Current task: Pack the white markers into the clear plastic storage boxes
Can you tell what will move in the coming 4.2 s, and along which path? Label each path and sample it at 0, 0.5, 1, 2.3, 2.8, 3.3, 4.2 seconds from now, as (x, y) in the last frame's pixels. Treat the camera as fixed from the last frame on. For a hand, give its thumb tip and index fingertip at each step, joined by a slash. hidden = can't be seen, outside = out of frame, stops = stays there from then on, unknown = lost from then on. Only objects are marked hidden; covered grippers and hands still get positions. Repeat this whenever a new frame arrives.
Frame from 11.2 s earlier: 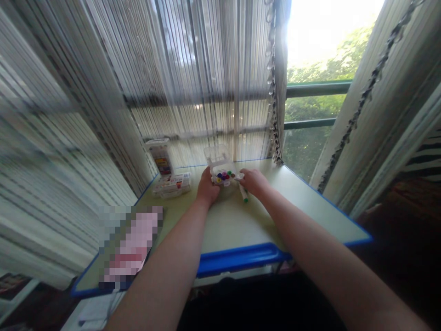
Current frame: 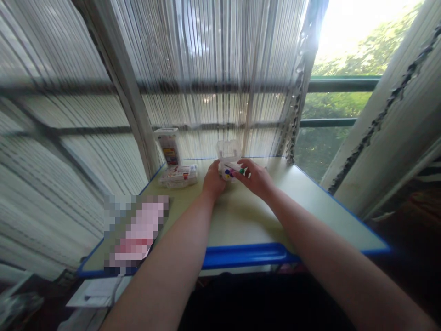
white marker with teal cap: hidden hidden hidden hidden hidden (249, 180) (252, 162)
right hand: (234, 173)/(237, 166) (235, 174)/(236, 170) (240, 171)/(234, 167) (236, 169)/(238, 171) (237, 167)/(240, 172) (249, 159)/(246, 166) (247, 165)/(246, 163)

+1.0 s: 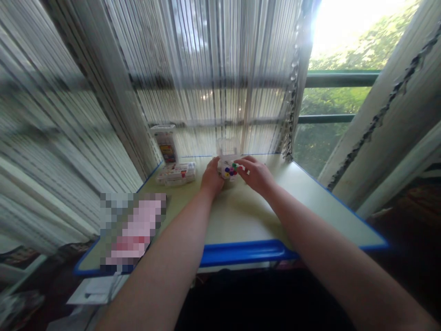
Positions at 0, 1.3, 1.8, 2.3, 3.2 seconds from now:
white marker with teal cap: hidden hidden hidden (247, 178) (250, 159)
right hand: (238, 169)/(232, 165) (234, 166)/(236, 168) (235, 164)/(238, 170) (247, 156)/(244, 164) (245, 162)/(244, 161)

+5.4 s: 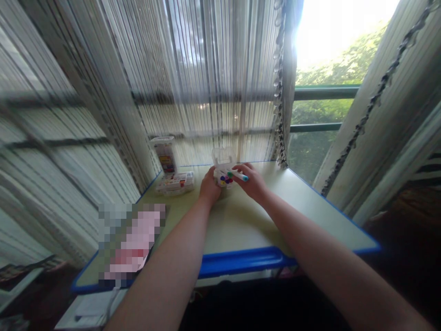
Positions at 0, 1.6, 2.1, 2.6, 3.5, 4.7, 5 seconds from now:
clear plastic marker box: hidden hidden (232, 178) (233, 179) (234, 176) (237, 173) (240, 173)
right hand: (233, 176)/(232, 172) (239, 174)/(236, 166) (233, 191)/(235, 164) (236, 187)/(244, 155) (231, 187)/(236, 161) (240, 166)/(238, 161) (238, 170)/(242, 160)

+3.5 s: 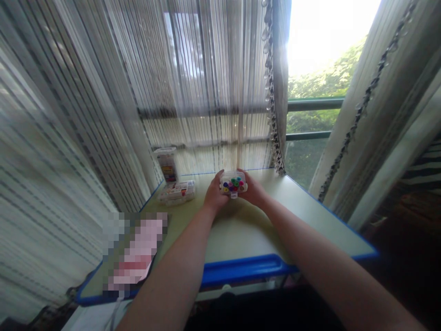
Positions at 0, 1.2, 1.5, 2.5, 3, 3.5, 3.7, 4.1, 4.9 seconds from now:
clear plastic marker box: (234, 184) (237, 181) (240, 181) (245, 180) (240, 181) (237, 184) (234, 187) (234, 187) (243, 190)
clear plastic lid with handle: hidden hidden hidden (225, 179) (205, 167) (211, 151) (230, 158) (240, 157) (244, 164)
left hand: (230, 195)/(224, 171) (238, 188)/(225, 174) (244, 194)/(232, 178) (230, 188)/(226, 183) (199, 164)/(208, 168) (204, 148)/(210, 157) (217, 151)/(223, 159) (222, 155)/(230, 161) (247, 183)/(229, 161)
right hand: (232, 195)/(236, 170) (239, 175)/(237, 170) (237, 179)/(241, 169) (247, 177)/(244, 165) (233, 184)/(240, 170) unknown

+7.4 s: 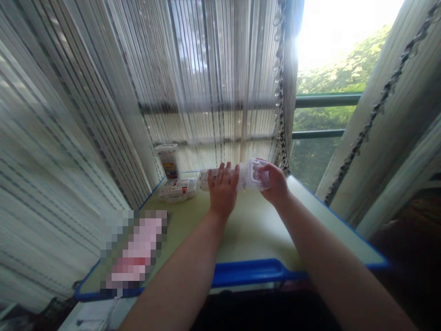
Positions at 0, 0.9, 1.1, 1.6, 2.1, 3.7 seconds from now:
clear plastic marker box: (222, 179) (224, 177) (225, 177) (226, 181) (229, 185) (231, 197)
clear plastic lid with handle: (258, 175) (265, 170) (266, 171) (266, 173) (267, 174) (266, 183)
left hand: (234, 184)/(238, 166) (239, 183)/(246, 171) (241, 184)/(248, 173) (241, 187)/(249, 173) (245, 189)/(251, 177) (254, 210)/(248, 186)
right hand: (260, 170)/(258, 161) (270, 166)/(266, 158) (268, 168)/(265, 159) (267, 169)/(264, 160) (262, 168)/(261, 164) (261, 173)/(262, 173)

